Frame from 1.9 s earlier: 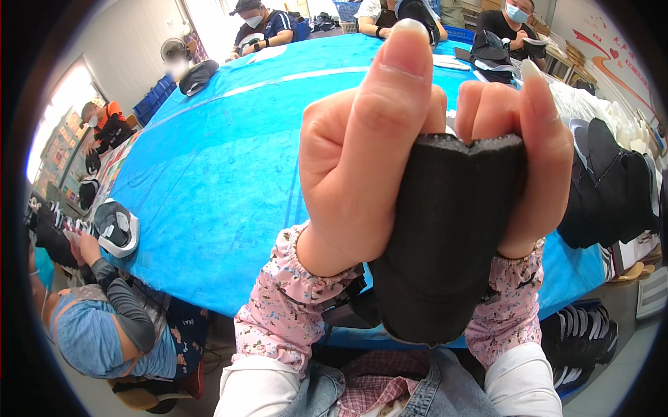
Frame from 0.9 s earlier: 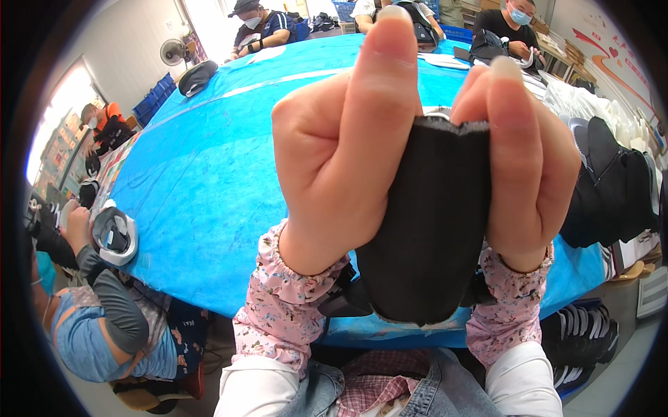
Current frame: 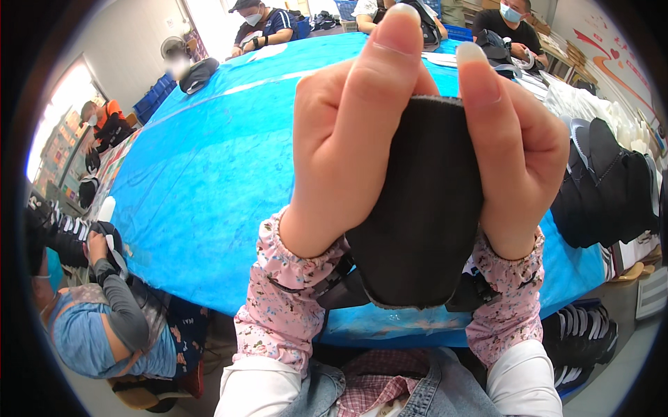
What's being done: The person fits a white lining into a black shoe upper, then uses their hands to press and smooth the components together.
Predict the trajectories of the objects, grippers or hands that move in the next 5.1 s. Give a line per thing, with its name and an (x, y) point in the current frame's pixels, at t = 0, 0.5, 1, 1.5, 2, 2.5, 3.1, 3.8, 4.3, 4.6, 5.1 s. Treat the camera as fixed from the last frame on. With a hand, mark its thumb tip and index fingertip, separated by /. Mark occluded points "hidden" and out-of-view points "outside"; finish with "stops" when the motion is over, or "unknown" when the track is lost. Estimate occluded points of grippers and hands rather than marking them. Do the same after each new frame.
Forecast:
black shoe upper: (420, 203) (429, 186) (431, 180) (432, 169) (437, 162) (439, 173) (427, 163) (426, 182) (432, 194) (443, 198) (452, 226)
left hand: (368, 20)/(450, 64) (386, 41)/(416, 107) (410, 45)/(430, 92) (432, 55)/(426, 62) (447, 61)/(437, 67) (446, 69)/(438, 100) (408, 32)/(411, 82) (405, 23)/(417, 107) (382, 32)/(405, 119) (395, 36)/(418, 120) (408, 69)/(423, 141)
right hand: (465, 92)/(434, 70) (461, 68)/(427, 75) (471, 57)/(441, 87) (465, 49)/(435, 77) (478, 47)/(451, 56) (468, 51)/(441, 74) (459, 57)/(443, 42) (491, 81)/(467, 55) (509, 93)/(457, 69) (491, 94)/(507, 39) (509, 119)/(518, 38)

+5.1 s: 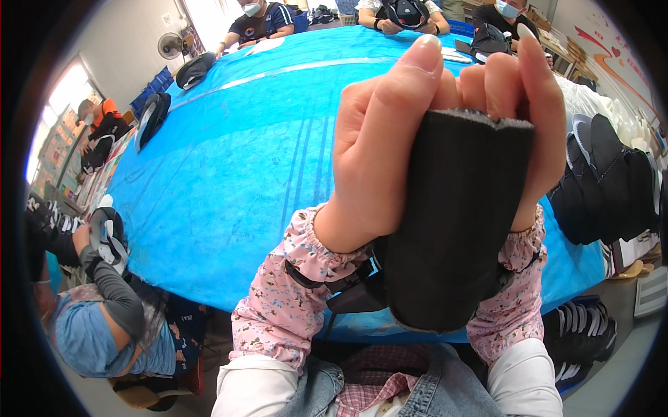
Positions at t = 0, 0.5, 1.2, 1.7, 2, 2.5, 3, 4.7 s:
black shoe upper: (456, 219) (452, 209) (453, 197) (452, 223) (463, 233) (444, 195) stops
left hand: (410, 55)/(426, 130) (403, 62)/(449, 102) (404, 40)/(437, 88) (440, 66)/(429, 153) (510, 51)/(458, 159) (363, 19)/(415, 108) (390, 21)/(418, 115) (394, 19)/(430, 109)
right hand: (514, 110)/(523, 28) (532, 114)/(524, 32) (495, 91)/(499, 33) (541, 95)/(515, 19) (532, 103)/(533, 33) (501, 78)/(496, 26) (505, 84)/(493, 35) (501, 87)/(486, 36)

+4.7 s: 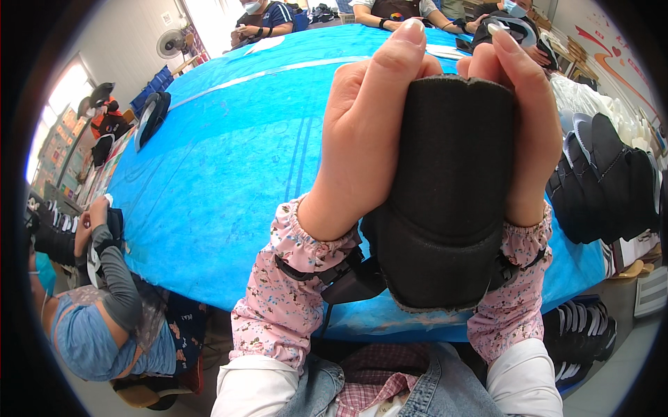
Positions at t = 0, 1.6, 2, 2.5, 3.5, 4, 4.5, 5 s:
left hand: (397, 17)/(432, 108) (401, 18)/(432, 106) (404, 26)/(429, 113) (404, 21)/(436, 108) (398, 20)/(433, 98) (393, 16)/(435, 94) (395, 18)/(428, 98) (392, 19)/(421, 97)
right hand: (504, 86)/(489, 35) (500, 84)/(483, 33) (505, 79)/(486, 38) (511, 71)/(495, 25) (500, 85)/(496, 34) (481, 85)/(489, 34) (491, 85)/(487, 34) (508, 68)/(487, 27)

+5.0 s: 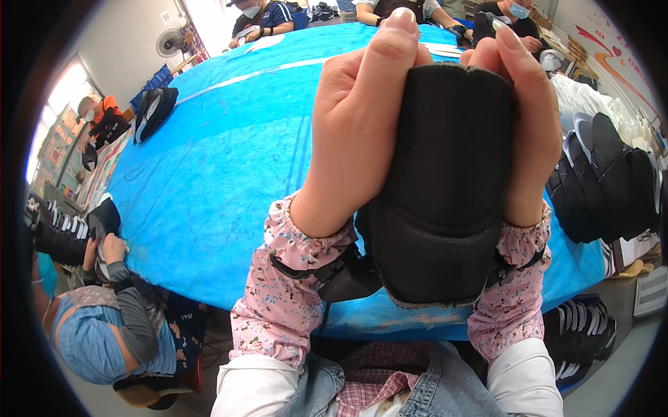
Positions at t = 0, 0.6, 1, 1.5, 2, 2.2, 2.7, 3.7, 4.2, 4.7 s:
black shoe upper: (443, 185) (450, 175) (444, 189) (428, 174) (419, 174) (429, 165) (440, 201) (451, 191) (457, 227) (432, 260)
left hand: (396, 16)/(426, 97) (389, 25)/(431, 79) (373, 17)/(430, 84) (403, 10)/(425, 71) (347, 5)/(381, 66) outside/(389, 85) (373, 20)/(383, 129) (317, 6)/(385, 104) (385, 19)/(423, 131) (469, 60)/(424, 156)
right hand: (514, 68)/(493, 26) (530, 39)/(494, 80) (516, 49)/(474, 96) (434, 58)/(443, 90) (461, 53)/(443, 94) (514, 48)/(473, 96) (504, 56)/(464, 125) (588, 69)/(541, 119) (535, 61)/(507, 128) (491, 243)/(514, 220)

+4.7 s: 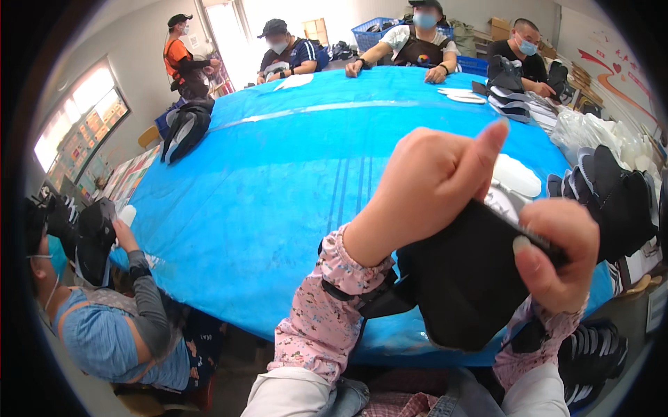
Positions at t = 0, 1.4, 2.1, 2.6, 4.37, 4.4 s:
black shoe upper: (472, 271) (642, 177) (643, 207) (626, 167) stops
left hand: (499, 130)/(463, 197) (445, 149)/(439, 181) (505, 203)/(485, 208) (474, 251)/(460, 250) (422, 215)/(432, 215) (422, 214)/(432, 213)
right hand: (513, 255)/(528, 239) (660, 236)/(659, 236) unknown

